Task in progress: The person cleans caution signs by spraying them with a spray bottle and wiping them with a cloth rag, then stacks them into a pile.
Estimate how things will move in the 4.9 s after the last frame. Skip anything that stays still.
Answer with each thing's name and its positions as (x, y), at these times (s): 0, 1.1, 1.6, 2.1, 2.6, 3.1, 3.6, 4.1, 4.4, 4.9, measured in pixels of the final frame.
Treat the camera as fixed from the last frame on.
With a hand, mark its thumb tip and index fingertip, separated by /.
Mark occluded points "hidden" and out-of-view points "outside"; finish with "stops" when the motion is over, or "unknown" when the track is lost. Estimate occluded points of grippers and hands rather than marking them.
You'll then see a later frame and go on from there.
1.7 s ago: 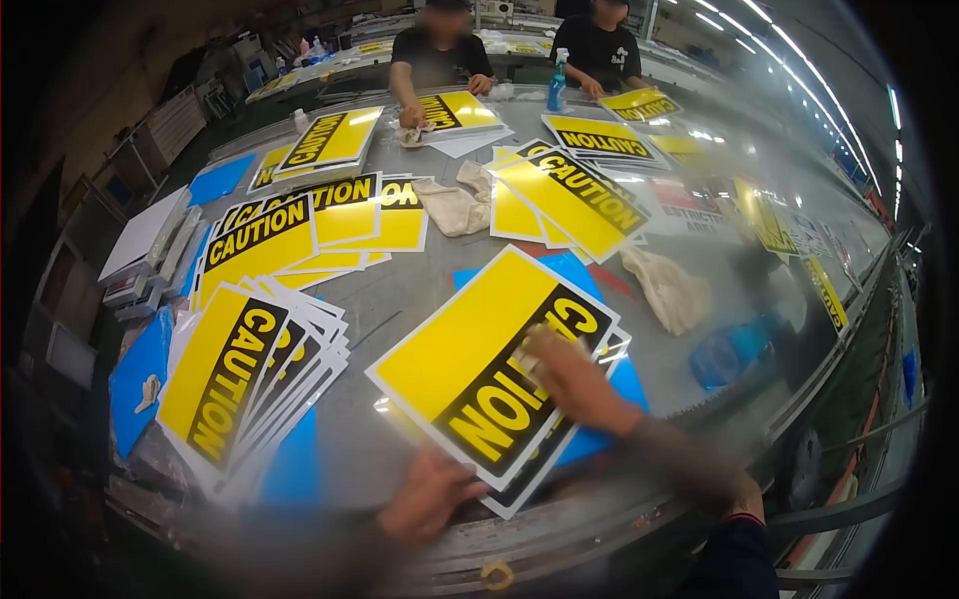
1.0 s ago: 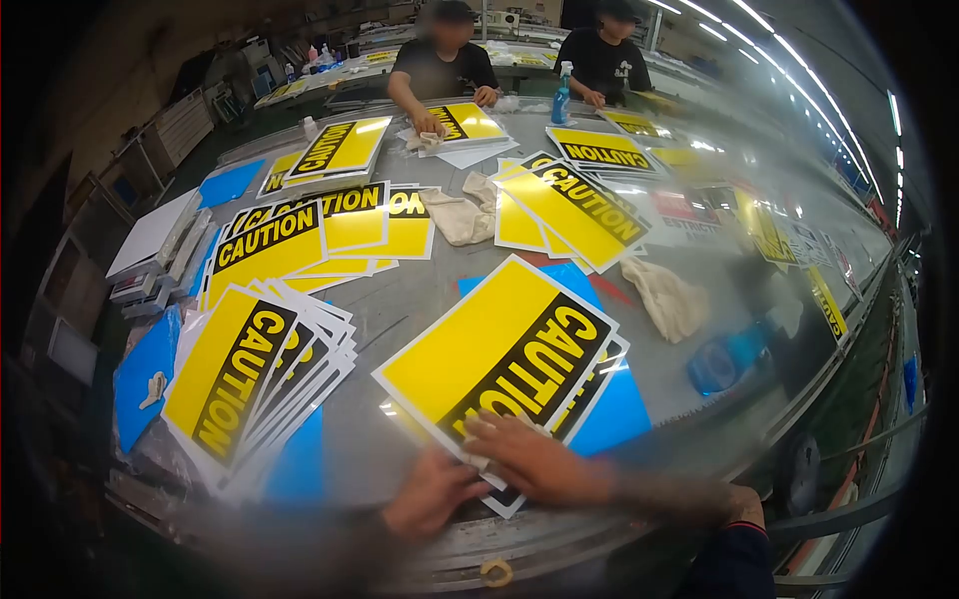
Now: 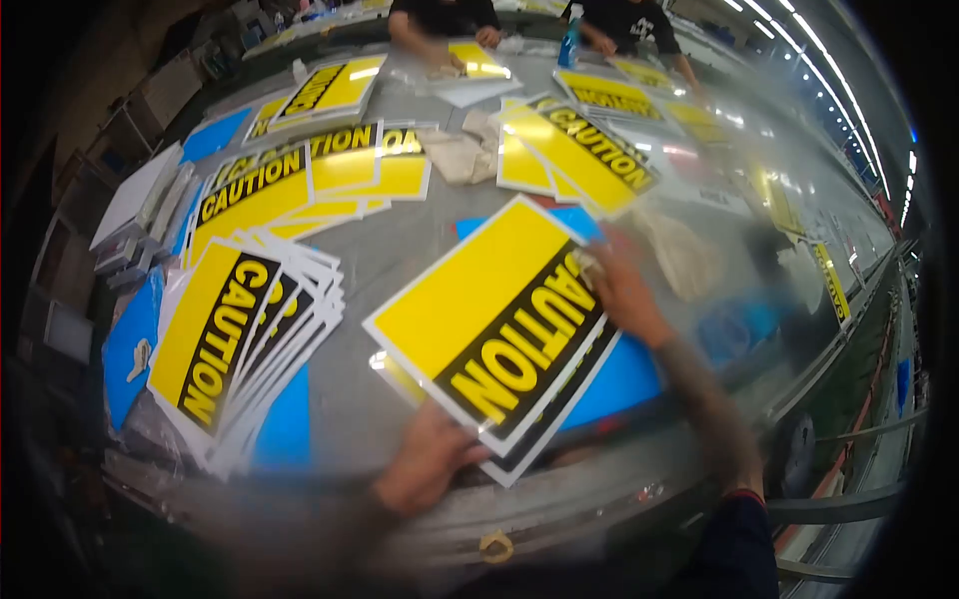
small white cloth rag: (589, 265) (482, 247) (389, 347) (465, 360) (570, 255) (509, 363) (508, 361) (545, 301) (557, 299) (575, 285)
right hand: (591, 275)/(585, 251) (482, 265)/(474, 244) (419, 373)/(390, 355) (489, 388)/(460, 364) (573, 264)/(568, 237) (522, 396)/(501, 361) (529, 395)/(502, 365) (555, 336)/(538, 301) (558, 320)/(552, 287) (582, 297)/(577, 269)

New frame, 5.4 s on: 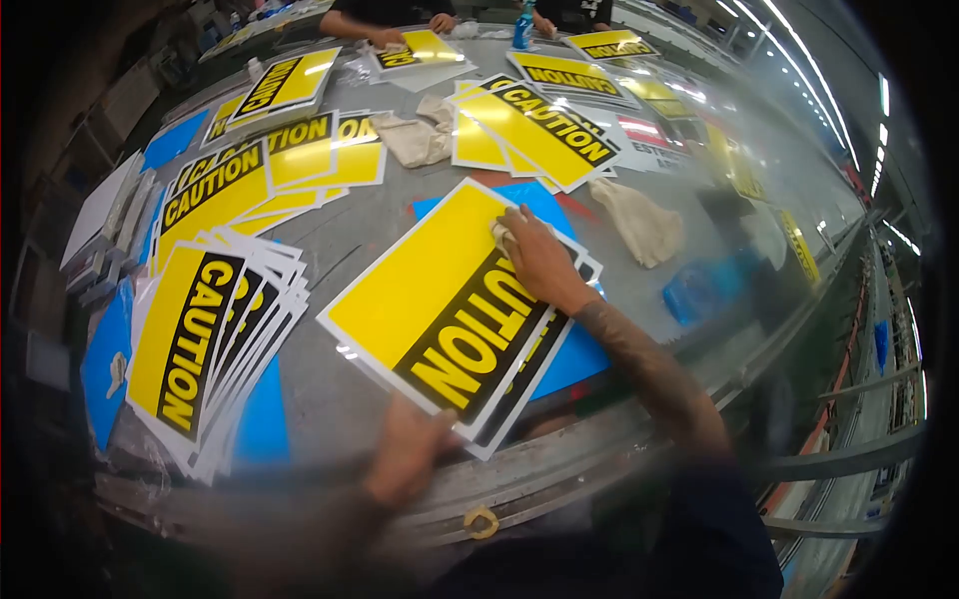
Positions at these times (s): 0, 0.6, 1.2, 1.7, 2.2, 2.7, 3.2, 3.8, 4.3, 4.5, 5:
small white cloth rag: (505, 232) (437, 314) (467, 377) (525, 221) (386, 291) (447, 292) (428, 377) (546, 247) (601, 208) (593, 202) (599, 225)
yellow caution sign: (450, 299) (464, 299) (468, 298) (455, 291) (468, 294) (469, 294) (472, 293) (454, 298) (314, 249) (263, 264) (160, 349)
left hand: (454, 411)/(437, 376) (455, 406)/(437, 365) (454, 408)/(439, 371) (452, 413)/(434, 376) (455, 415)/(434, 376) (447, 425)/(440, 381) (442, 433)/(434, 379) (445, 398)/(435, 365) (226, 387)/(226, 345) (199, 400)/(191, 372) (146, 429)/(145, 421)
right hand: (509, 242)/(502, 218) (454, 341)/(430, 314) (485, 398)/(453, 369) (527, 229)/(519, 208) (400, 327)/(373, 297) (459, 331)/(433, 308) (453, 412)/(418, 389) (553, 267)/(537, 246) (601, 221)/(597, 198) (598, 231)/(593, 203) (601, 232)/(598, 203)

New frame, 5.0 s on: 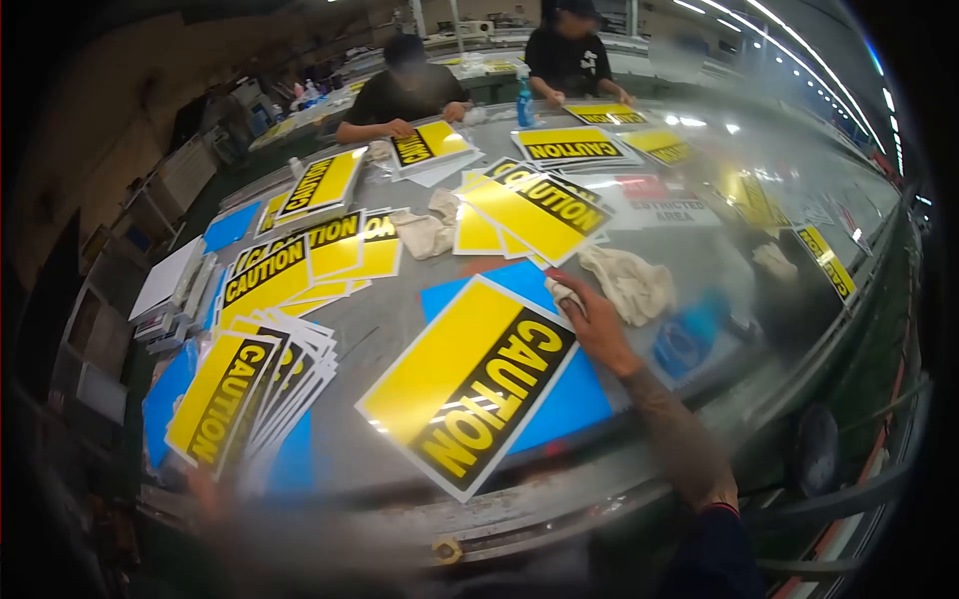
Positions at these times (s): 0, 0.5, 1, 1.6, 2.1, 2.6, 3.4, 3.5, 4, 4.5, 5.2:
small white cloth rag: (562, 295) (544, 309) (519, 340) (510, 346) (510, 349) (473, 390) (426, 457) (437, 438) (436, 446) (477, 417) (518, 327)
yellow caution sign: (469, 383) (469, 383) (474, 379) (453, 382) (455, 365) (456, 388) (458, 379) (457, 383) (461, 373) stops
left hand: (198, 453)/(198, 448) (307, 442)/(293, 417) (386, 429)/(351, 395) (364, 379)/(353, 340) (374, 357)/(366, 325) (412, 429)/(415, 409) (397, 417)/(412, 411) (399, 418)/(415, 411) (413, 425)/(425, 411) (420, 431)/(418, 416) (420, 434)/(417, 419)
right hand: (565, 301)/(559, 275) (550, 322)/(544, 295) (519, 362)/(508, 341) (522, 361)/(503, 340) (521, 362)/(502, 341) (486, 407)/(468, 385) (444, 472)/(413, 453) (458, 457)/(424, 437) (452, 459)/(422, 438) (500, 440)/(462, 423) (522, 347)/(513, 325)

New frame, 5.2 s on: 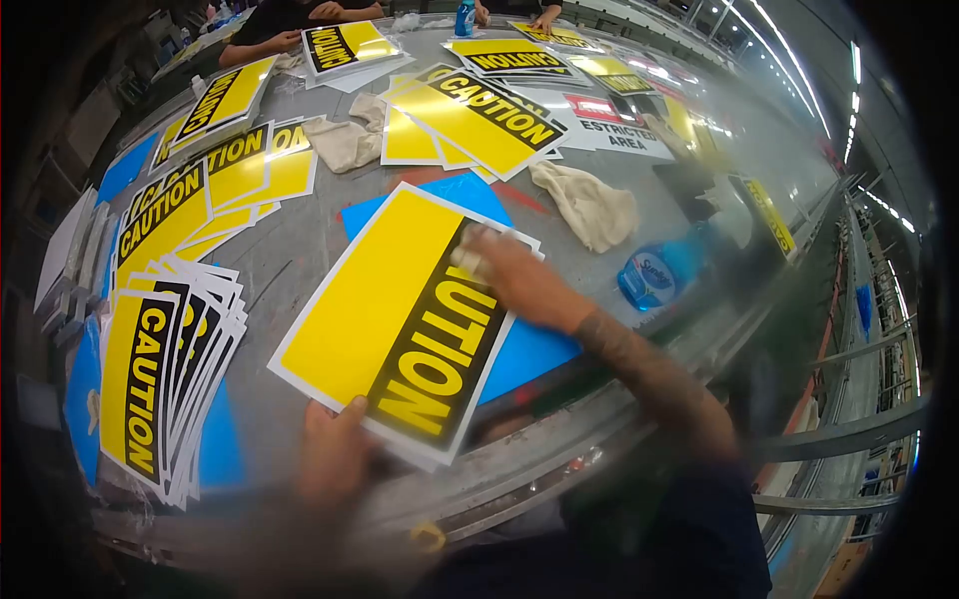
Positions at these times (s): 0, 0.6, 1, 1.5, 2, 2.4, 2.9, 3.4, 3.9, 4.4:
small white cloth rag: (470, 252) (452, 224) (388, 310) (396, 417) (399, 354) (383, 366) (358, 356) (304, 374) (361, 350) (417, 220)
left hand: (364, 398)/(354, 376) (365, 403)/(358, 378) (350, 383)/(358, 365) (342, 382)/(357, 367) (346, 380)/(359, 368) (343, 381)/(357, 365) (378, 410)/(362, 366) stops
right hand: (478, 277)/(464, 249) (458, 237)/(447, 208) (404, 331)/(380, 308) (430, 444)/(379, 444) (425, 371)/(387, 344) (405, 384)/(372, 367) (380, 376)/(345, 356) (329, 395)/(293, 378) (378, 372)/(348, 352) (417, 244)/(404, 219)

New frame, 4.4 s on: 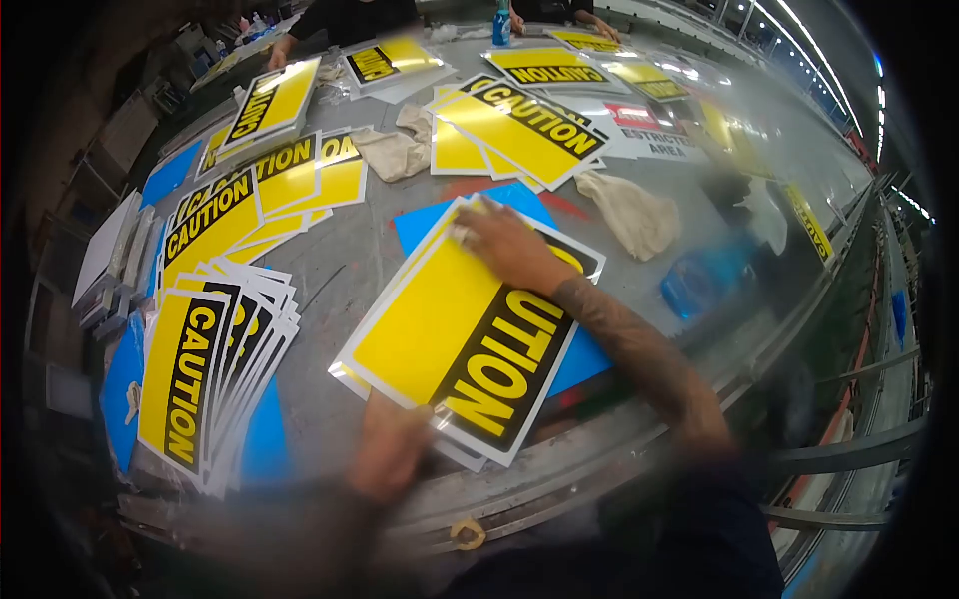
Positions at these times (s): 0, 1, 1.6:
small white cloth rag: (468, 228) (516, 243) (469, 374)
right hand: (468, 251)/(455, 227) (513, 260)/(502, 241) (486, 378)/(465, 349)

